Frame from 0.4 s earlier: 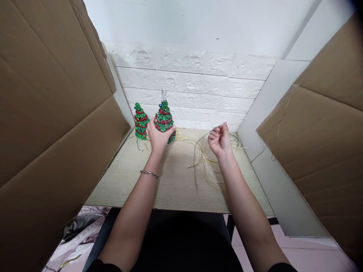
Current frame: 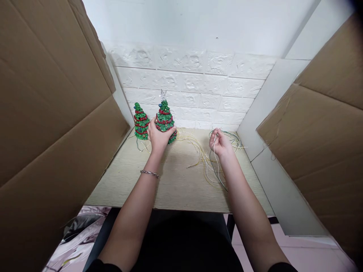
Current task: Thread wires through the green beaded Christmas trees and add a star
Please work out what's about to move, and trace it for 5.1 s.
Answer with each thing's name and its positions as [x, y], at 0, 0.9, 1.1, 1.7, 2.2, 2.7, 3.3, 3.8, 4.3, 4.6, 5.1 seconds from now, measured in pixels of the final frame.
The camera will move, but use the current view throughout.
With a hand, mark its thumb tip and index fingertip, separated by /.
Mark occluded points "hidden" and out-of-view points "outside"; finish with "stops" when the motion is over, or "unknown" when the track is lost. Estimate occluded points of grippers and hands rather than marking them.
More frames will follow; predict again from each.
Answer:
green beaded Christmas tree with silver star: [165, 121] [170, 123] [171, 123] [171, 124] stops
thin green wire: [216, 160] [208, 156] [208, 160] [207, 159] [207, 163] stops
left hand: [174, 129]/[158, 117] [178, 131]/[164, 118] [179, 131]/[164, 119] [180, 132]/[165, 119] [180, 132]/[165, 120] [180, 132]/[165, 119] [180, 132]/[165, 120] [180, 132]/[166, 119] [181, 133]/[167, 120] stops
right hand: [216, 125]/[218, 130] [209, 125]/[198, 135] [202, 129]/[200, 143] [203, 125]/[203, 139] [194, 138]/[188, 131] [189, 135]/[187, 139] [192, 134]/[191, 129] [194, 131]/[189, 136] [191, 134]/[188, 137] [192, 136]/[190, 134] [191, 136]/[189, 138]

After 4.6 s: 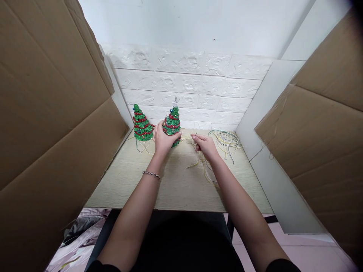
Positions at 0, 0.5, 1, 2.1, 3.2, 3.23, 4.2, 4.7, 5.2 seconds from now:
green beaded Christmas tree with silver star: [172, 125] [173, 125] [180, 133] [184, 131] [181, 140] [181, 140] [176, 130] stops
thin green wire: [206, 165] [206, 165] [207, 166] [210, 162] [228, 175] [229, 176] [181, 109] [184, 119] [182, 118]
left hand: [180, 133]/[166, 121] [181, 134]/[168, 121] [184, 139]/[183, 128] [181, 132]/[161, 115] [181, 134]/[180, 126] [183, 135]/[179, 126] [184, 129]/[166, 117] [188, 133]/[170, 116] [186, 136]/[171, 117]
right hand: [192, 137]/[189, 135] [190, 136]/[188, 138] [194, 135]/[190, 135] [205, 130]/[200, 131] [195, 131]/[189, 132] [196, 131]/[190, 132] [184, 108]/[178, 109] [179, 115]/[178, 118] [184, 119]/[178, 110]

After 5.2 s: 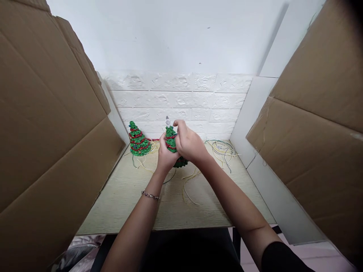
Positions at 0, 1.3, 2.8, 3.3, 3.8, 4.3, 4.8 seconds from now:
thin green wire: [176, 134] [177, 134] [179, 127] [178, 128] [178, 136] [180, 140] [178, 137]
right hand: [179, 135]/[172, 127] [181, 132]/[178, 135] [187, 126]/[183, 125] [181, 134]/[175, 126] [178, 134]/[176, 138] [177, 149]/[174, 138] [178, 135]/[179, 139]

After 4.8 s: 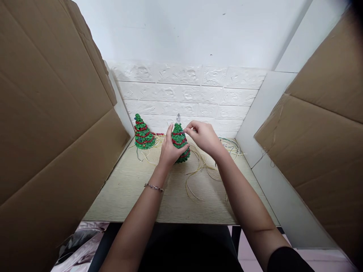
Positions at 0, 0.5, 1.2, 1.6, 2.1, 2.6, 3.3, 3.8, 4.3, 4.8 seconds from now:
thin green wire: [184, 131] [185, 132] [191, 132] [190, 133] [194, 133] [184, 135] [186, 134] [185, 131] hidden hidden
right hand: [184, 129]/[185, 133] [190, 137]/[187, 135] [197, 135]/[194, 135] [192, 131]/[189, 136] [200, 130]/[206, 139] [183, 135]/[183, 137] [184, 133]/[187, 134] [185, 128]/[185, 133] [187, 134]/[186, 131] [185, 135]/[179, 125]

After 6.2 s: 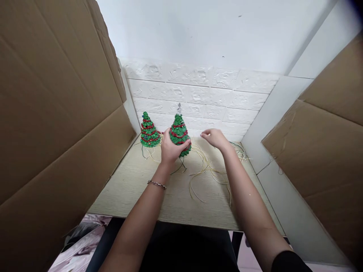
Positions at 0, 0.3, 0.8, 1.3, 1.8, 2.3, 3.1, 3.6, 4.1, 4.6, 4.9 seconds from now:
thin yellow wire: [203, 155] [204, 154] [205, 152] [214, 134] [208, 118] [219, 151] [208, 158] [201, 162] [181, 138] [177, 139] [190, 161]
left hand: [188, 140]/[173, 128] [184, 138]/[169, 127] [184, 138]/[168, 128] [186, 140]/[173, 129] [192, 143]/[182, 133] [178, 138]/[180, 131] [183, 136]/[171, 129] [184, 140]/[171, 128] [181, 139]/[168, 128] [178, 139]/[167, 128] [177, 140]/[167, 128]
right hand: [200, 135]/[200, 137] [200, 150]/[200, 149] [202, 147]/[201, 148] [208, 128]/[209, 130] [208, 119]/[201, 120] [207, 121]/[201, 124] [190, 133]/[186, 135] [185, 136]/[182, 137] [180, 136]/[182, 139] [177, 139]/[177, 140] [178, 140]/[175, 141]

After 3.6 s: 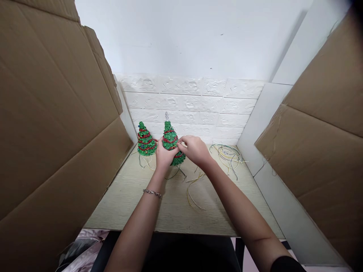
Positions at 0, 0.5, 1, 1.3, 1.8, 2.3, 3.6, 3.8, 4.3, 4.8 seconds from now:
thin yellow wire: [196, 168] [176, 146] [172, 147] [185, 168] [175, 146] [172, 147] [177, 146] [181, 147] [180, 144] [183, 147]
left hand: [179, 147]/[167, 137] [176, 146]/[164, 136] [174, 146]/[163, 137] [173, 148]/[163, 136] [176, 146]/[164, 136] [174, 148]/[163, 136] [172, 141]/[163, 140] [175, 142]/[164, 140] [182, 149]/[170, 138] [181, 146]/[168, 139]
right hand: [179, 143]/[177, 145] [175, 144]/[177, 146] [173, 147]/[172, 148] [173, 148]/[170, 149] [176, 145]/[175, 145] [173, 148]/[170, 148] [182, 150]/[182, 153] [183, 145]/[180, 148] [181, 146]/[182, 147] [186, 147]/[187, 151]

